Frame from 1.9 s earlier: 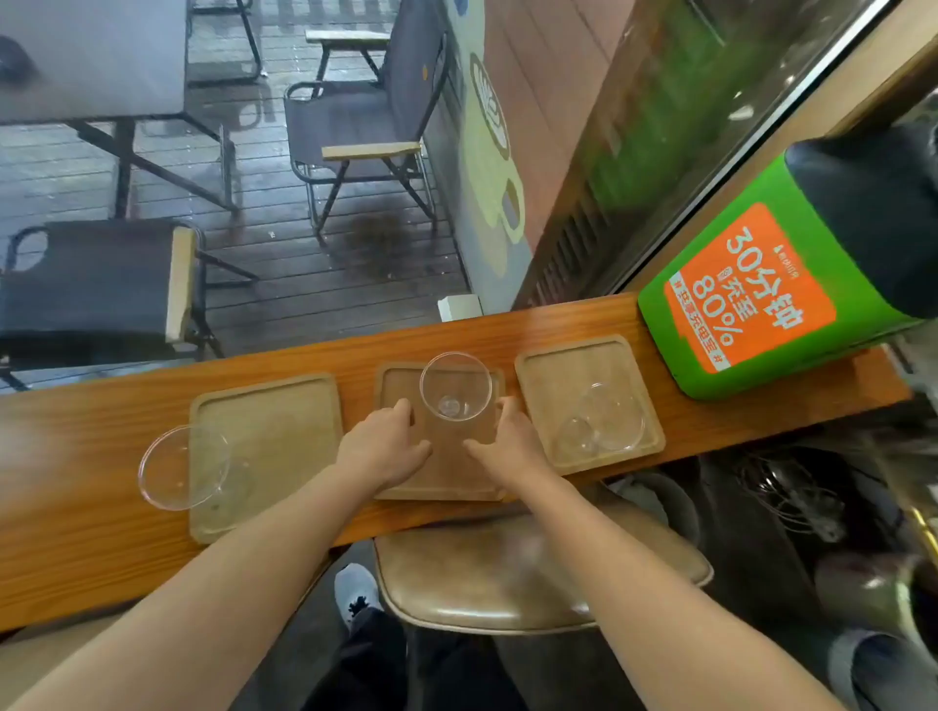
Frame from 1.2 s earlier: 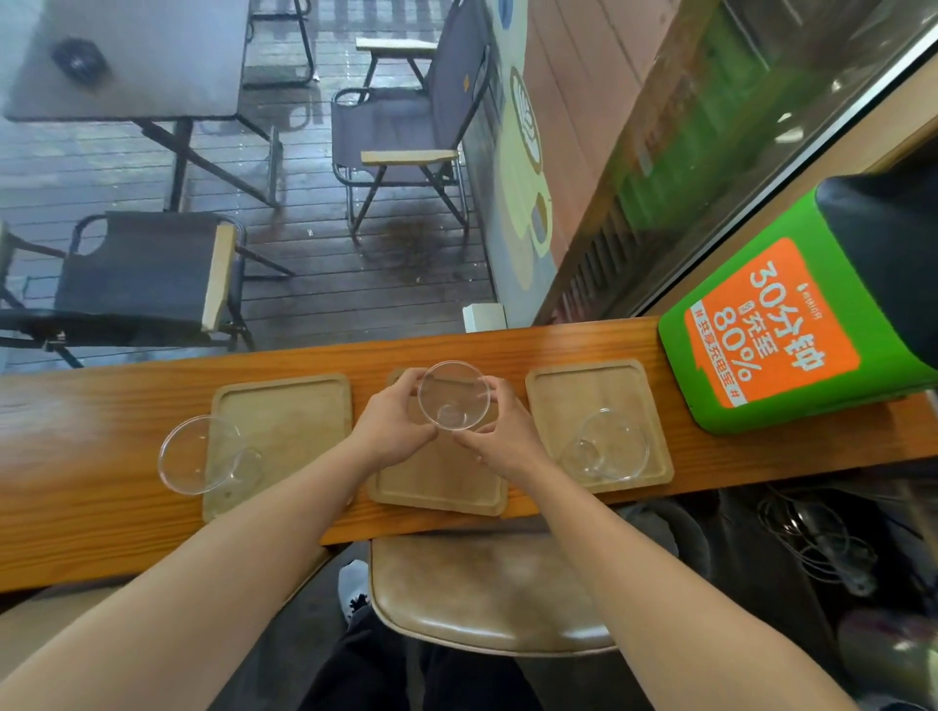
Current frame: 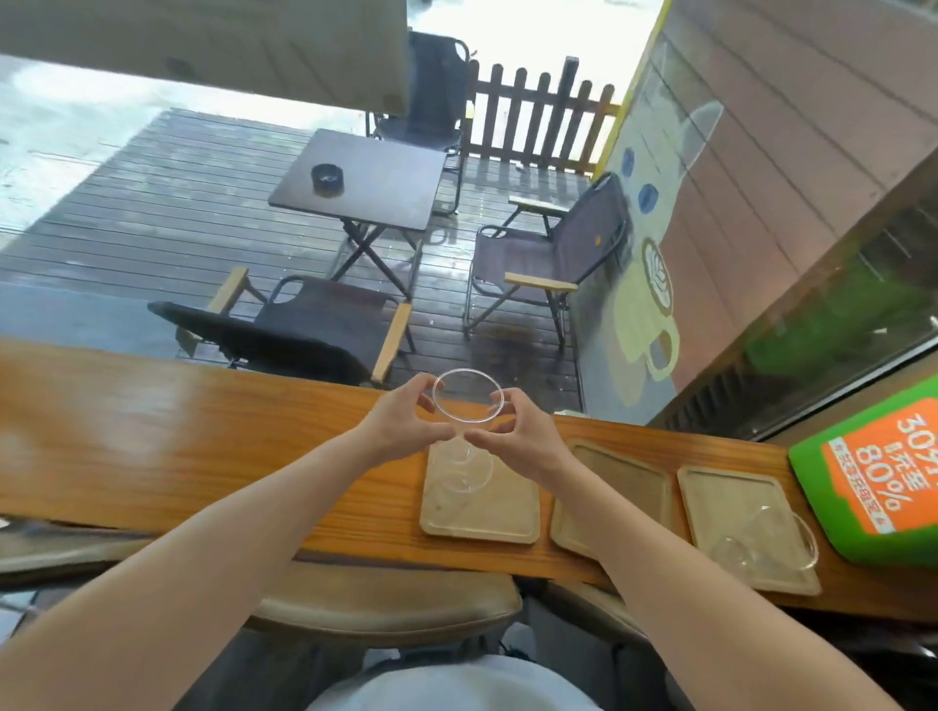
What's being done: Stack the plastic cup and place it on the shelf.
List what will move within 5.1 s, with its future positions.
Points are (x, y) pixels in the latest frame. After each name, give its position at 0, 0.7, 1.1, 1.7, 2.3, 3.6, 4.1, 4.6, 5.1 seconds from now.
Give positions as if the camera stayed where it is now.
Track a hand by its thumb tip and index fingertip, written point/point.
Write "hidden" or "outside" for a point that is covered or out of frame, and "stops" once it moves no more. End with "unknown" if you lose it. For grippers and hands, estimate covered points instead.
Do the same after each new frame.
clear plastic cup: (466, 406) (475, 440) (469, 460) (464, 469) stops
clear plastic cup: (767, 544) (767, 544) (767, 544) (767, 544) (767, 544) (767, 544) (762, 522) (629, 453) (495, 435)
left hand: (459, 428)/(446, 386) (471, 454)/(459, 424) (464, 472)/(450, 435) (453, 483)/(449, 441) (449, 474)/(448, 425) (743, 553)/(722, 505) (755, 538)/(750, 492) (626, 478)/(617, 434) (472, 460)/(482, 408)
right hand: (460, 431)/(486, 396) (465, 458)/(494, 417) (469, 475)/(485, 434) (484, 481)/(488, 458) (485, 475)/(491, 447) (780, 584)/(790, 584) (767, 547)/(789, 507) (621, 485)/(643, 439) (477, 466)/(518, 413)

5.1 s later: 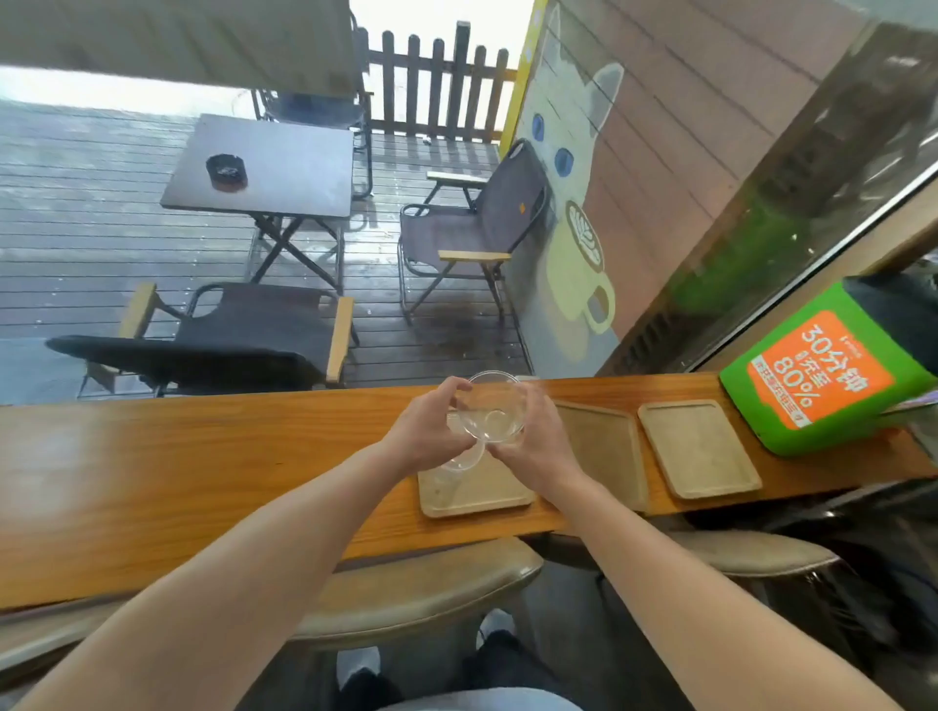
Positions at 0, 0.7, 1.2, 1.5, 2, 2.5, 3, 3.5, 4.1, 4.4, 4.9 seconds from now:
clear plastic cup: (453, 466) (453, 466) (448, 456) (448, 454) (448, 458) (442, 465) (467, 426) (505, 329) (539, 326) (590, 373) (712, 507)
clear plastic cup: (491, 410) (466, 416) (452, 440) (452, 439) (452, 445) (446, 453) (471, 415) (511, 312) (548, 308) (600, 358) (736, 498)
left hand: (476, 438)/(474, 387) (450, 440)/(449, 390) (440, 449)/(435, 416) (441, 450)/(441, 418) (442, 466)/(439, 434) (453, 478)/(445, 446) (472, 441)/(464, 422) (505, 337)/(493, 311) (544, 327)/(533, 293) (593, 370)/(586, 336) (743, 512)/(735, 472)
right hand: (482, 442)/(509, 385) (456, 447)/(487, 386) (444, 467)/(471, 409) (439, 465)/(476, 409) (443, 474)/(474, 416) (440, 477)/(449, 445) (452, 449)/(458, 419) (493, 347)/(511, 305) (523, 331)/(585, 291) (574, 376)/(647, 347) (716, 505)/(785, 501)

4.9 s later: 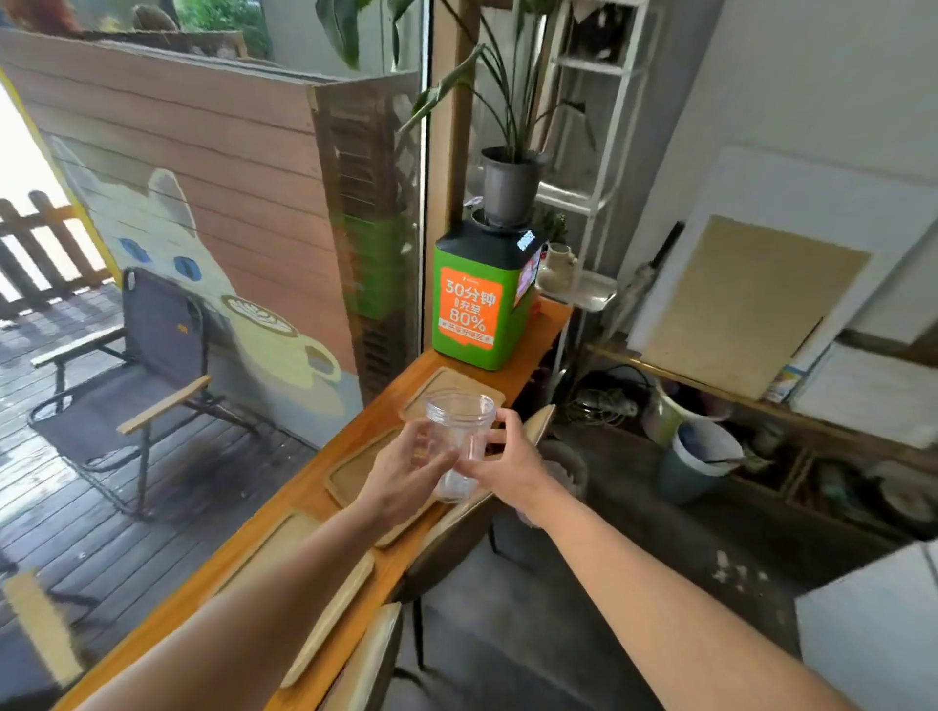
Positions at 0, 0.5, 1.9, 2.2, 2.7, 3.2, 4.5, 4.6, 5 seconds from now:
clear plastic cup: (459, 452) (669, 405) (713, 277) (677, 261) (655, 226) (633, 239) (591, 278) stops
clear plastic cup: (459, 435) (673, 392) (716, 268) (678, 253) (655, 219) (633, 235) (591, 275) stops
left hand: (460, 444)/(444, 421) (679, 402)/(658, 379) (719, 269)/(702, 264) (681, 255)/(669, 251) (661, 219)/(646, 218) (643, 233)/(626, 230) (599, 281)/(589, 284) (604, 281)/(597, 286) (622, 278)/(618, 277)
right hand: (442, 456)/(482, 411) (670, 408)/(689, 380) (714, 273)/(730, 258) (677, 258)/(688, 244) (658, 224)/(661, 212) (634, 244)/(635, 236) (609, 278)/(606, 276) (614, 279)/(613, 281) (625, 279)/(624, 281)

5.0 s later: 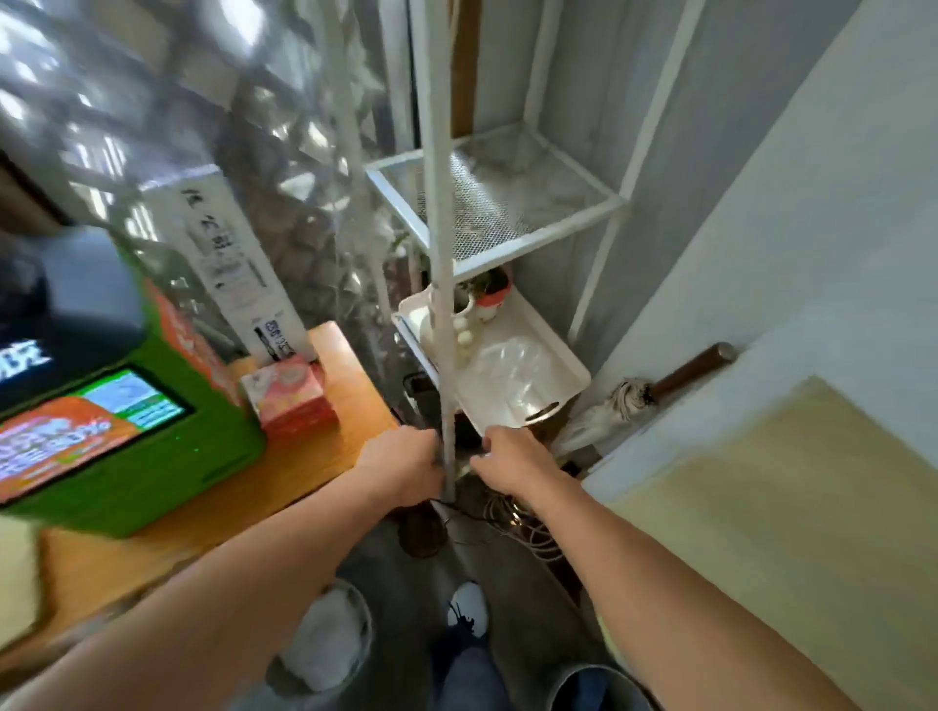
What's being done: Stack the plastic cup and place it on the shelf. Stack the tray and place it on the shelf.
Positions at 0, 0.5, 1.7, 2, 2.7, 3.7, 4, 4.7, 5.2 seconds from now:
left hand: (438, 465)/(431, 459) outside outside outside outside outside outside outside outside
right hand: (472, 457)/(485, 453) outside outside outside outside outside outside outside outside

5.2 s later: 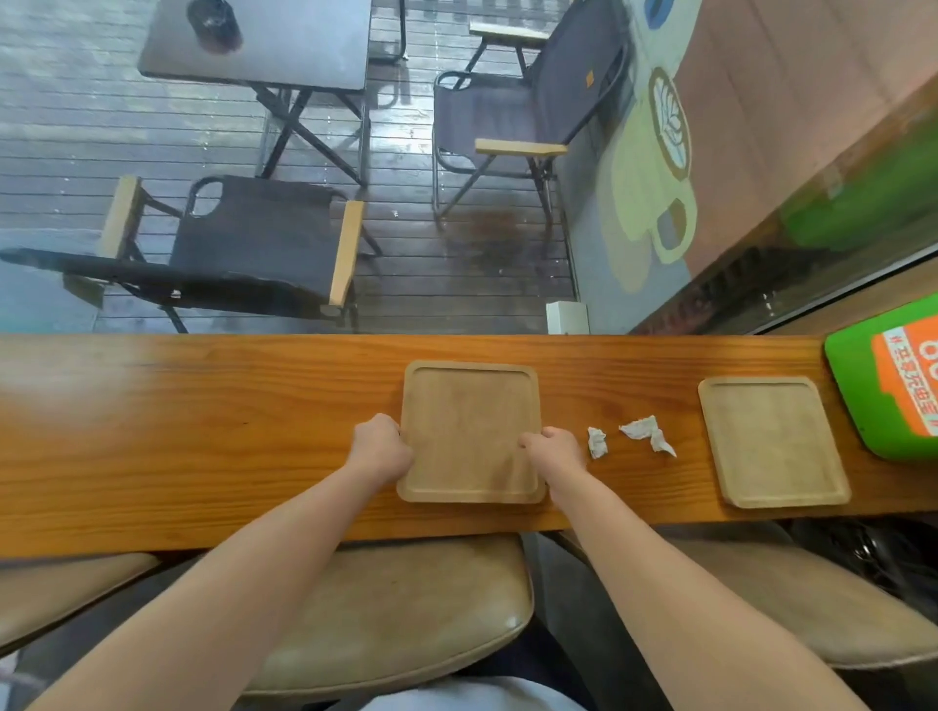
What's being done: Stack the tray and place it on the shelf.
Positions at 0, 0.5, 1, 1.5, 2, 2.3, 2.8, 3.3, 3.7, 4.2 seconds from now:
darker wooden tray: (471, 432) (468, 431) (413, 431) stops
light wooden tray: (772, 441) (772, 441) (772, 441) (772, 441) (772, 441) (772, 441) (767, 437) (773, 455) (742, 424) (487, 368)
left hand: (403, 452)/(404, 454) (396, 454)/(408, 448) (336, 458)/(343, 435) (415, 425)/(396, 403) (736, 460)/(716, 453) (749, 463)/(718, 443) (734, 456)/(712, 456) (735, 460)/(706, 447) (705, 433)/(681, 411) (436, 403)/(422, 374)
right hand: (525, 438)/(537, 434) (512, 442)/(541, 434) (461, 447)/(486, 437) (513, 454)/(512, 460) (766, 455)/(772, 467) (825, 470)/(820, 478) (821, 474)/(837, 470) (833, 486)/(833, 499) (798, 465)/(791, 468) (547, 399)/(553, 403)

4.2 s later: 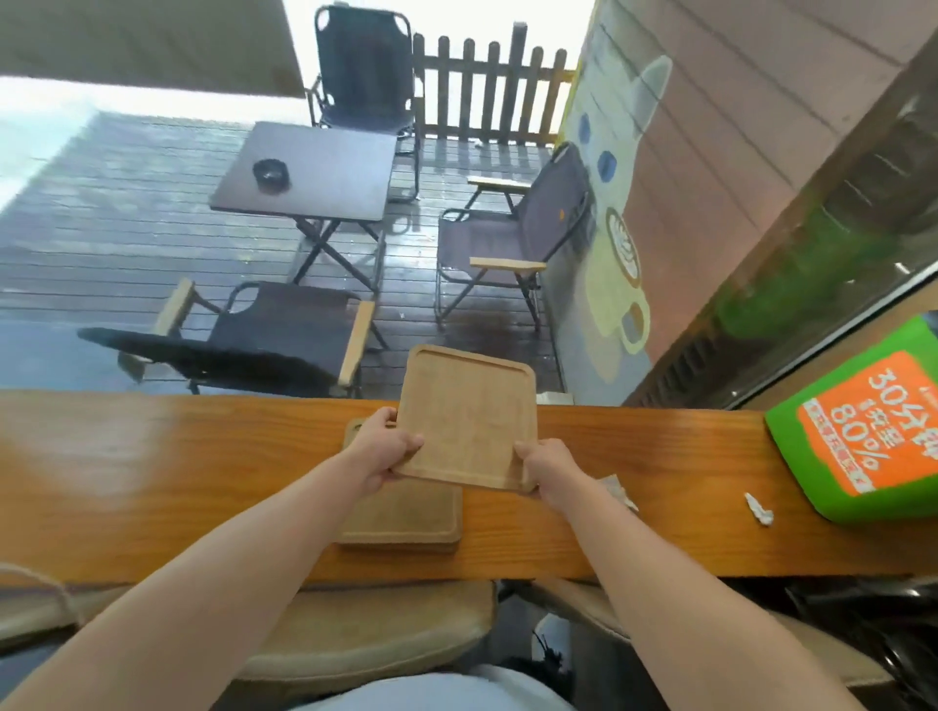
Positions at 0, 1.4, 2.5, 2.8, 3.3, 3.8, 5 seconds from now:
light wooden tray: hidden hidden hidden hidden (409, 563) (475, 569) outside
darker wooden tray: (400, 495) hidden hidden hidden (414, 557) (479, 558) outside
light wooden tray: (466, 418) (402, 468) (402, 474) (405, 471) (425, 480) (506, 475) outside
left hand: (423, 439)/(413, 419) (350, 503)/(341, 492) (362, 485)/(354, 489) (358, 457)/(341, 491) (386, 445)/(372, 467) (467, 409)/(452, 445) outside
right hand: (515, 445)/(523, 451) (450, 495)/(462, 492) (439, 486)/(452, 496) (455, 468)/(468, 490) (451, 462)/(480, 503) (546, 466)/(569, 489) unknown

